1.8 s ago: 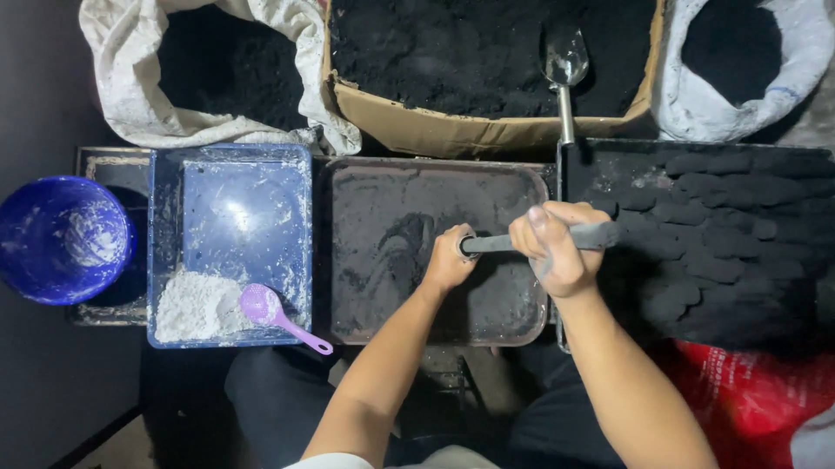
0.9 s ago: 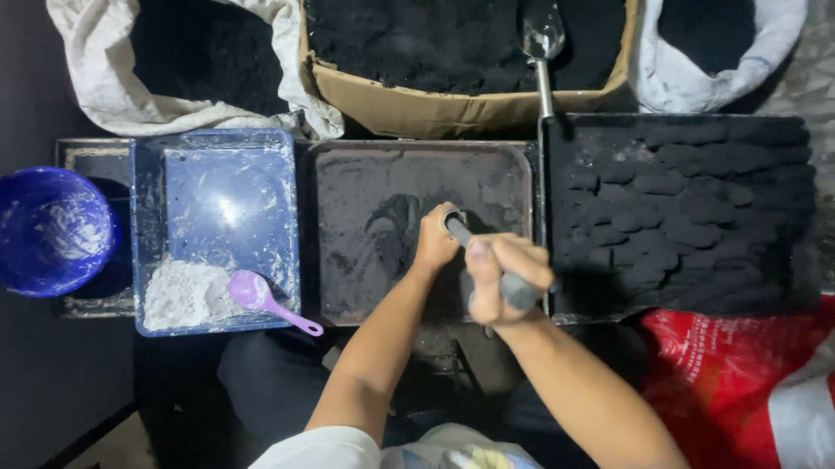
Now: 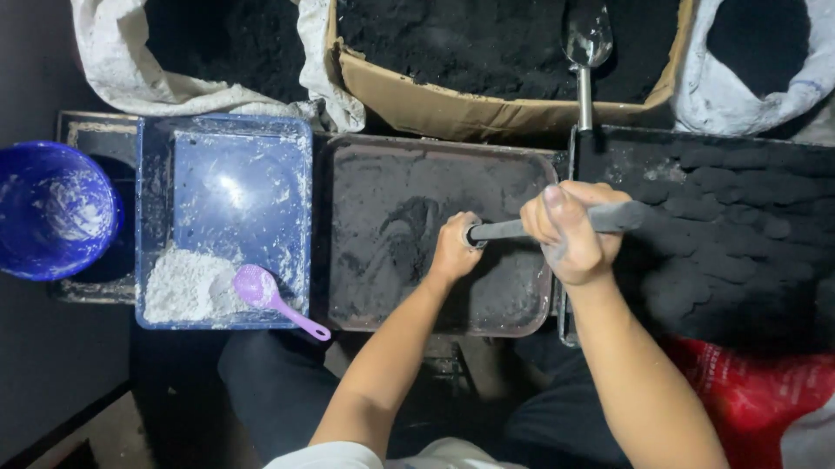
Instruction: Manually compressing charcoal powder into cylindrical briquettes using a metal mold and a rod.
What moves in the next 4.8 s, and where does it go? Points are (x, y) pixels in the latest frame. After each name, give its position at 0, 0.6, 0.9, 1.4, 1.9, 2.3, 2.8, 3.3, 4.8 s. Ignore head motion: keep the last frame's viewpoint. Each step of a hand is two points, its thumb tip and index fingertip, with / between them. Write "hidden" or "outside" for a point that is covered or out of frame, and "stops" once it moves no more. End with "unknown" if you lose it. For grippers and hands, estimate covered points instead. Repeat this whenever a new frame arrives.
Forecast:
gray metal tamping rod: (548, 224) (539, 251) (565, 271) (547, 215) (553, 226) (545, 266) (565, 263) (557, 224) (557, 224)
right hand: (544, 189)/(561, 244) (539, 223)/(548, 273) (551, 236)/(566, 297) (547, 170)/(575, 222) (560, 199)/(565, 237) (561, 225)/(535, 284) (576, 232)/(573, 287) (562, 198)/(566, 252) (548, 194)/(568, 246)

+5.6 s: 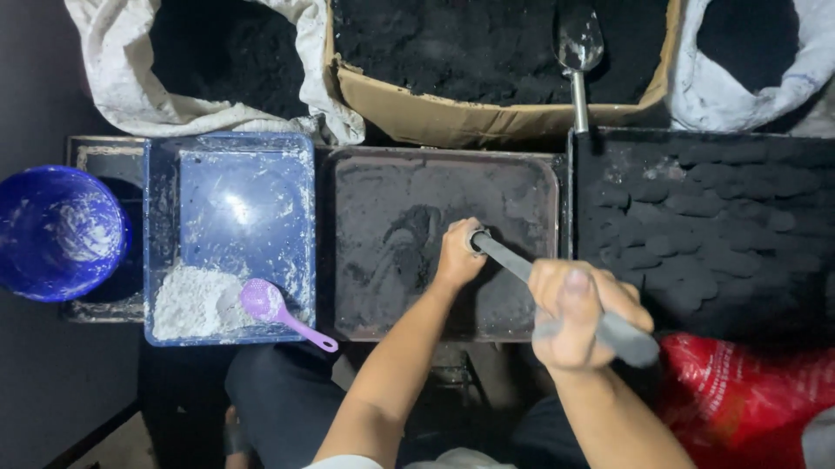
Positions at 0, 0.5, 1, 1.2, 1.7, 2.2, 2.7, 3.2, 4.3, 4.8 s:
gray metal tamping rod: (556, 289) (553, 251) (545, 222) (550, 214) (555, 255) (563, 222) (557, 209) (557, 221) (553, 212) (548, 240)
right hand: (568, 266)/(559, 331) (559, 228)/(560, 284) (525, 205)/(555, 255) (541, 188)/(561, 243) (561, 220)/(559, 276) (544, 189)/(582, 243) (544, 180)/(569, 230) (581, 174)/(562, 222) (548, 182)/(564, 228) (557, 207)/(552, 251)

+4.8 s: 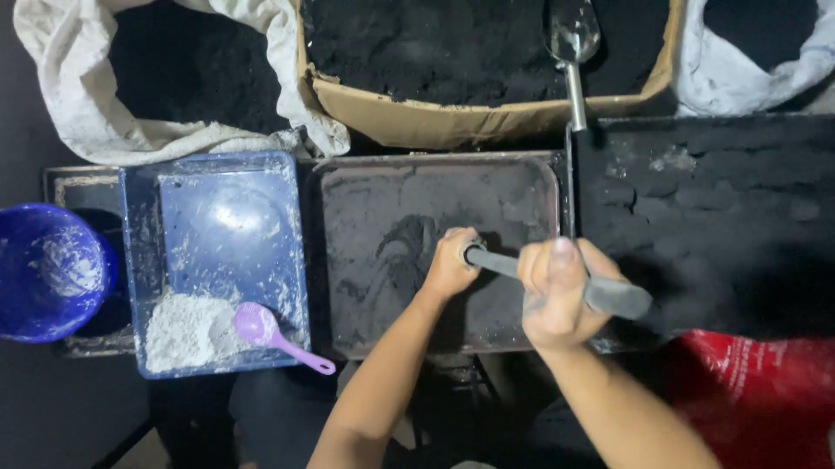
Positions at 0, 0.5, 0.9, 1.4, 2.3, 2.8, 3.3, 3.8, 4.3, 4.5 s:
gray metal tamping rod: (548, 278) (585, 305) (556, 246) (552, 278) (550, 284) (489, 261) (538, 314) (566, 311) (540, 257) (565, 279)
right hand: (556, 240)/(552, 289) (581, 272)/(592, 337) (559, 202)/(582, 265) (567, 247)/(549, 296) (558, 251)/(551, 309) (449, 249)/(492, 291) (543, 292)/(532, 342) (591, 298)/(578, 336) (523, 238)/(548, 291) (564, 270)/(573, 313)

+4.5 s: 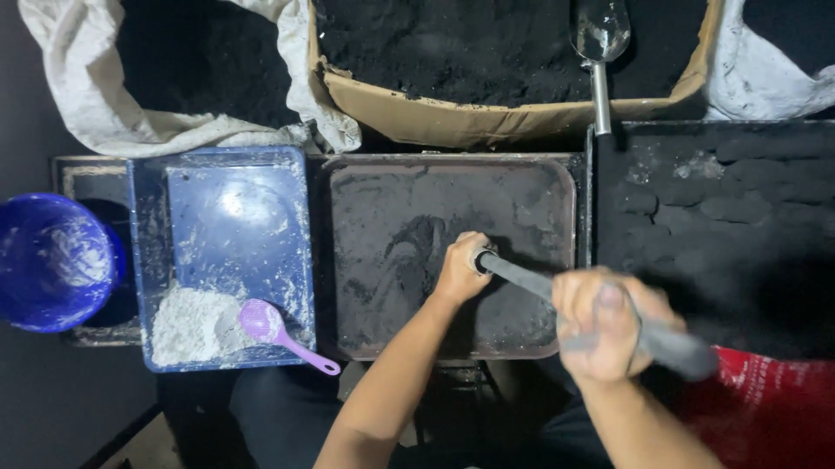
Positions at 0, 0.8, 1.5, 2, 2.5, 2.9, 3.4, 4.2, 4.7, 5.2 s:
gray metal tamping rod: (584, 305) (563, 377) (584, 272) (603, 311) (594, 311) (576, 290) (604, 305) (578, 290) (584, 289) (526, 285)
right hand: (584, 296)/(591, 340) (583, 358)/(545, 403) (581, 238)/(586, 281) (638, 265)/(608, 317) (590, 258)/(608, 325) (572, 246)/(579, 310) (637, 248)/(613, 311) (572, 268)/(571, 315) (617, 228)/(603, 296) (485, 261)/(547, 308)

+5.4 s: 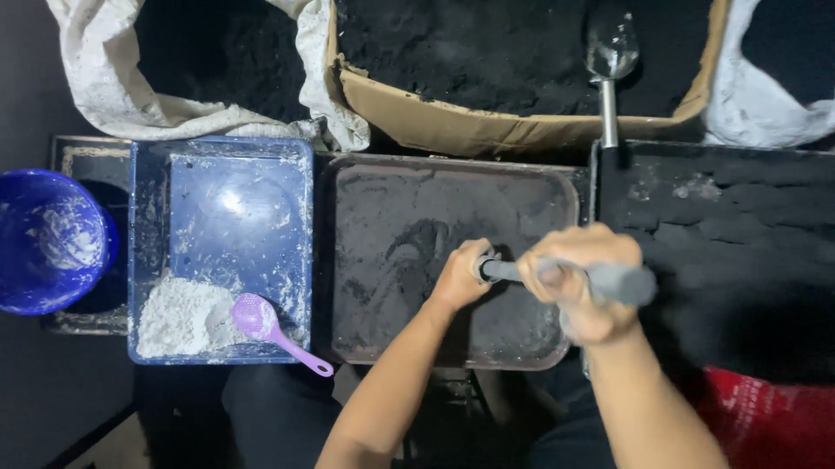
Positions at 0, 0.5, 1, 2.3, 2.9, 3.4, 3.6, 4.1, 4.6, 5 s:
gray metal tamping rod: (561, 276) (568, 337) (593, 308) (592, 291) (584, 278) (583, 328) (609, 335) (590, 279) (590, 313) (612, 338)
right hand: (536, 265)/(567, 302) (590, 310)/(555, 354) (598, 260)/(612, 329) (553, 269)/(607, 321) (559, 247)/(575, 301) (585, 278)/(565, 347) (618, 286)/(604, 361) (583, 239)/(588, 294) (631, 272)/(596, 325) (670, 314)/(629, 359)

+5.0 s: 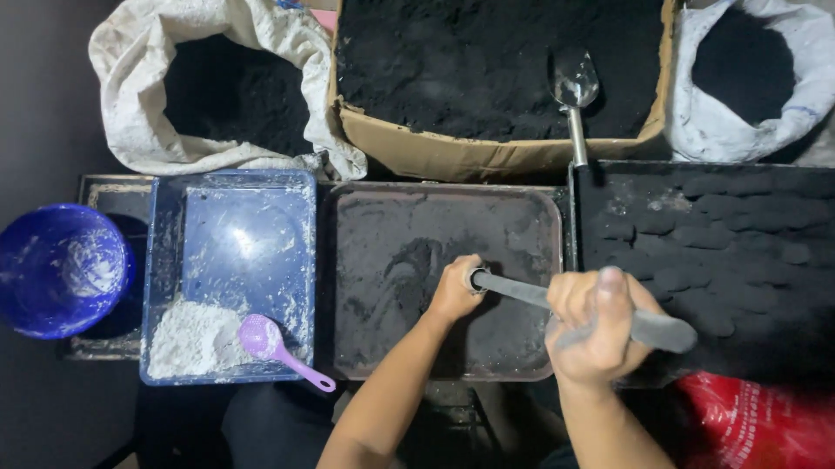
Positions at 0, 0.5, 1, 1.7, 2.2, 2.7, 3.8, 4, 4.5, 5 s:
gray metal tamping rod: (571, 305) (499, 259) (541, 287) (504, 265) (531, 264) (534, 300) (556, 255) (548, 252) (528, 237) (563, 284)
right hand: (613, 277)/(589, 323) (460, 248)/(504, 295) (538, 253)/(543, 312) (453, 249)/(512, 295) (516, 261)/(543, 292) (527, 287)/(534, 322) (543, 225)/(567, 282) (532, 226)/(561, 279) (516, 215)/(535, 257) (569, 252)/(573, 313)

